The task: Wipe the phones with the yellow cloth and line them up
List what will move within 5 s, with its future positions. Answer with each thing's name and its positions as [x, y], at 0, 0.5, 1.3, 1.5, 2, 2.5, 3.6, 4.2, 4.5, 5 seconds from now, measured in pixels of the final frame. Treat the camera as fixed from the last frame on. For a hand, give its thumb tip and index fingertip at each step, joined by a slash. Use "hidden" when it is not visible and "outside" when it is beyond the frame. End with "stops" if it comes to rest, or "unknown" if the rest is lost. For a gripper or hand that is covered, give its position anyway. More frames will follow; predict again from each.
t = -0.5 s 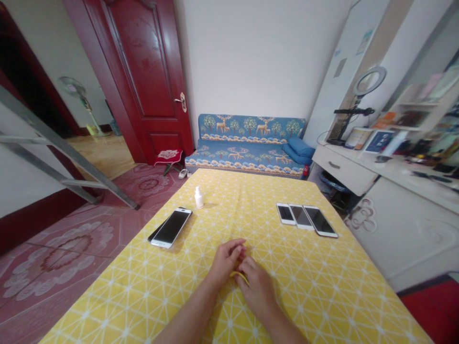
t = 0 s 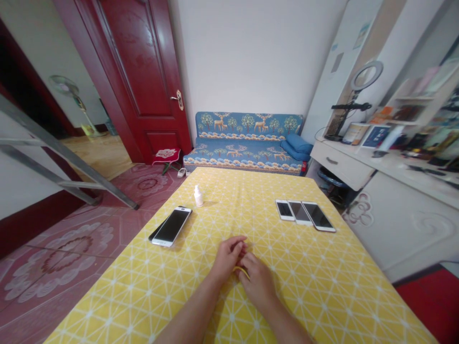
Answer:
yellow cloth: [242, 270] [240, 270] [241, 268] [236, 260] [236, 259] [236, 260] [241, 269] stops
white phone with pink back: [172, 226] [172, 226] [172, 226] [172, 226] [178, 220] [175, 220] [235, 238] stops
left hand: [243, 243]/[246, 238] [243, 242]/[245, 238] [239, 244]/[244, 240] [206, 230]/[209, 222] [176, 231]/[172, 208] [176, 231]/[168, 206] [239, 253]/[228, 223] stops

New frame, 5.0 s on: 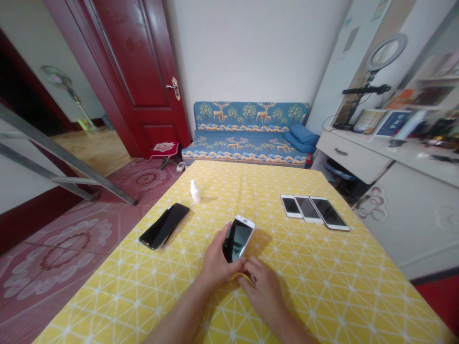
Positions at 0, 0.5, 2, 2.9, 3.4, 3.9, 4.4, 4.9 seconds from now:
yellow cloth: [244, 277] [243, 275] [251, 230] [243, 236] [235, 243] [246, 236] [275, 228] [285, 232]
white phone with pink back: [238, 239] [234, 238] [246, 244] [248, 237] [249, 233] [256, 238] [257, 253] [260, 253]
left hand: [242, 257]/[231, 222] [241, 255]/[226, 222] [238, 232]/[253, 240] unknown
right hand: [242, 276]/[240, 276] [243, 275]/[241, 278] [254, 243]/[246, 235] [243, 252]/[236, 245] [238, 261]/[229, 252] [247, 252]/[240, 240] [276, 236]/[270, 227] [287, 235]/[282, 230]

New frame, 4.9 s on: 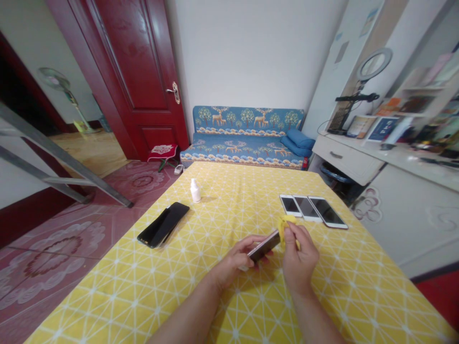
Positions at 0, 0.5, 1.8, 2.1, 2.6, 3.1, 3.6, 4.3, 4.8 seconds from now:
yellow cloth: [287, 227] [282, 232] [236, 239] [246, 235] [254, 250] [254, 245] [281, 237] [242, 236] [241, 273]
white phone with pink back: [263, 247] [257, 245] [232, 225] [232, 223] [241, 220] [254, 229] [261, 244] [239, 217] [246, 226]
left hand: [251, 267]/[267, 240] [249, 252]/[264, 233] [230, 226]/[246, 227] [232, 227]/[237, 222] [240, 229]/[239, 216] [259, 255]/[258, 227] [257, 267]/[268, 253] [231, 229]/[246, 234] [245, 234]/[238, 214]
right hand: [289, 231]/[283, 225] [287, 228]/[283, 225] [241, 251]/[235, 250] [247, 247]/[243, 247] [255, 246]/[253, 245] [256, 248]/[254, 248] [290, 231]/[289, 227] [242, 251]/[238, 252] [247, 241]/[254, 224]

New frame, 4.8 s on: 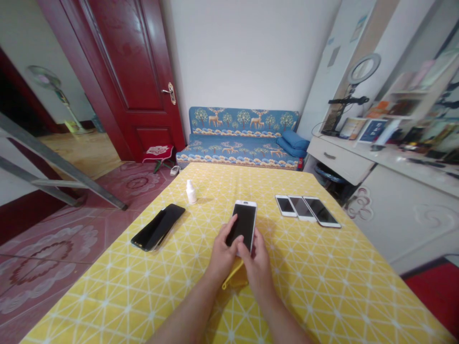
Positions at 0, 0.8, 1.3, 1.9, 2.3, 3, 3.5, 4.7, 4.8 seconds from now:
yellow cloth: [236, 274] [306, 267] [306, 267] [306, 267] [306, 269] [296, 264] [297, 266] [232, 252] [239, 249]
white phone with pink back: [242, 226] [332, 260] [342, 249] [334, 234] [341, 243] stops
black phone: [161, 226] [161, 226] [161, 226] [161, 226] [161, 226] [165, 219] [178, 221] [241, 228] [246, 232]
large white phone with dark screen: [321, 212] [321, 212] [321, 212] [317, 203] stops
left hand: [241, 234]/[234, 215] [254, 253]/[261, 246] [253, 252]/[260, 245] [252, 253]/[259, 246] [251, 248]/[258, 242] [171, 223]/[153, 215] [186, 231]/[164, 216] [230, 231]/[249, 242] [233, 232]/[251, 242]
right hand: [243, 242]/[250, 225] [338, 264]/[344, 252] [336, 256]/[345, 247] [330, 243]/[337, 234] [282, 270]/[281, 247] [283, 262]/[290, 248] [290, 259]/[286, 261] [241, 263]/[227, 248] [246, 257]/[234, 241]

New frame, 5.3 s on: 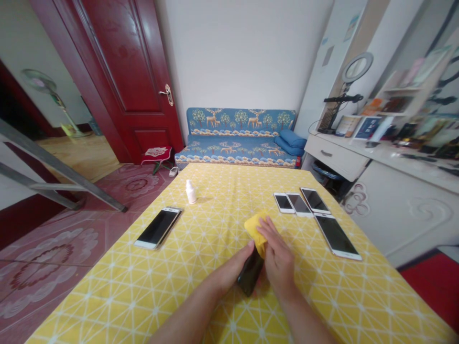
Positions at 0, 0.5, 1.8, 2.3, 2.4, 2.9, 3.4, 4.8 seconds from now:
yellow cloth: [257, 229] [234, 248] [238, 251] [248, 244] [245, 247] [240, 253] [247, 232] [231, 298]
black phone: [251, 269] hidden [232, 229] [230, 231] [232, 230] [248, 240] [239, 243] [294, 247]
right hand: [268, 242]/[257, 227] [243, 261]/[228, 250] [245, 250]/[237, 239] [255, 244]/[250, 233] [251, 249]/[247, 235] [245, 248]/[241, 228] [256, 240]/[249, 227] [294, 237]/[298, 228]

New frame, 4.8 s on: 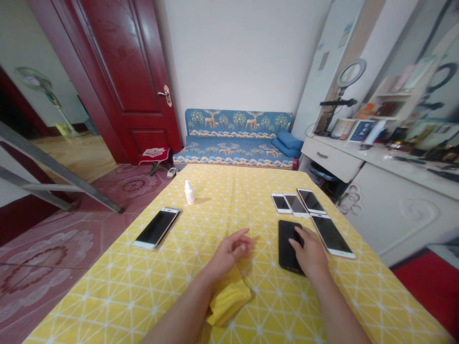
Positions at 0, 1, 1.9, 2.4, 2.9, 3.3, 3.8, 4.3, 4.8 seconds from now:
yellow cloth: [229, 299] [229, 299] [229, 299] [229, 299] [229, 299] [229, 299] [229, 299] [229, 299] [216, 294]
black phone: [290, 246] [299, 227] [305, 236] [305, 236] [305, 236] [300, 224] [302, 225] [302, 224] [307, 233]
left hand: [249, 245]/[250, 230] [249, 246]/[252, 236] [249, 243]/[251, 234] [249, 242]/[252, 234] [248, 242]/[251, 233] [248, 243]/[251, 234] [248, 242]/[250, 234] [249, 243]/[251, 234] [215, 227]/[221, 220]
right hand: [291, 237]/[294, 228] [295, 237]/[296, 225] [310, 206]/[316, 204] [281, 212]/[278, 202] [274, 212]/[271, 204] [289, 240]/[286, 227] [294, 237]/[290, 227] [293, 234]/[289, 225] [228, 308]/[218, 298]

